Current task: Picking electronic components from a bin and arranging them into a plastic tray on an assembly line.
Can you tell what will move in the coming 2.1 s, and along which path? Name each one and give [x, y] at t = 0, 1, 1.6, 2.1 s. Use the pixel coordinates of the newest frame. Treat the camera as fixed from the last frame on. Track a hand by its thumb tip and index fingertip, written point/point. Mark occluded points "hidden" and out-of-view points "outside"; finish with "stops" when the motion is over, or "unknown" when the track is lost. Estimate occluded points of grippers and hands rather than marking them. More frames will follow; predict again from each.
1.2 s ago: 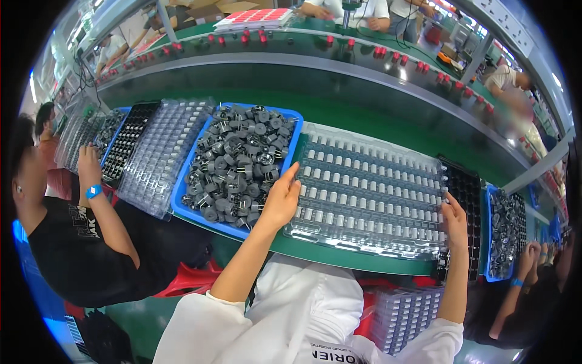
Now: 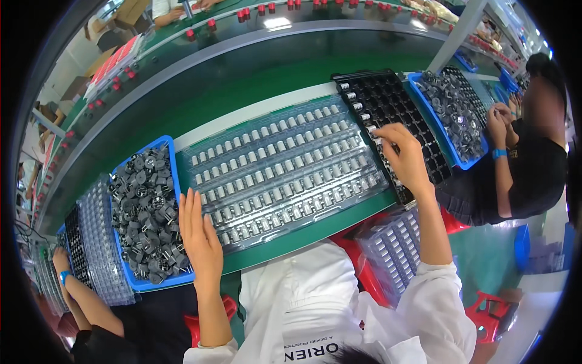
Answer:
dark grey two-pin plug: hidden hidden [125, 181] [235, 216]
small silver electronic component: [374, 132] [364, 175] [321, 186] [293, 201]
left hand: [202, 218]/[197, 194] [173, 213]/[167, 200] [115, 178]/[122, 170] [231, 217]/[241, 204]
right hand: [386, 143]/[377, 132] [366, 177]/[364, 168] [326, 193]/[323, 182] [302, 208]/[298, 197]

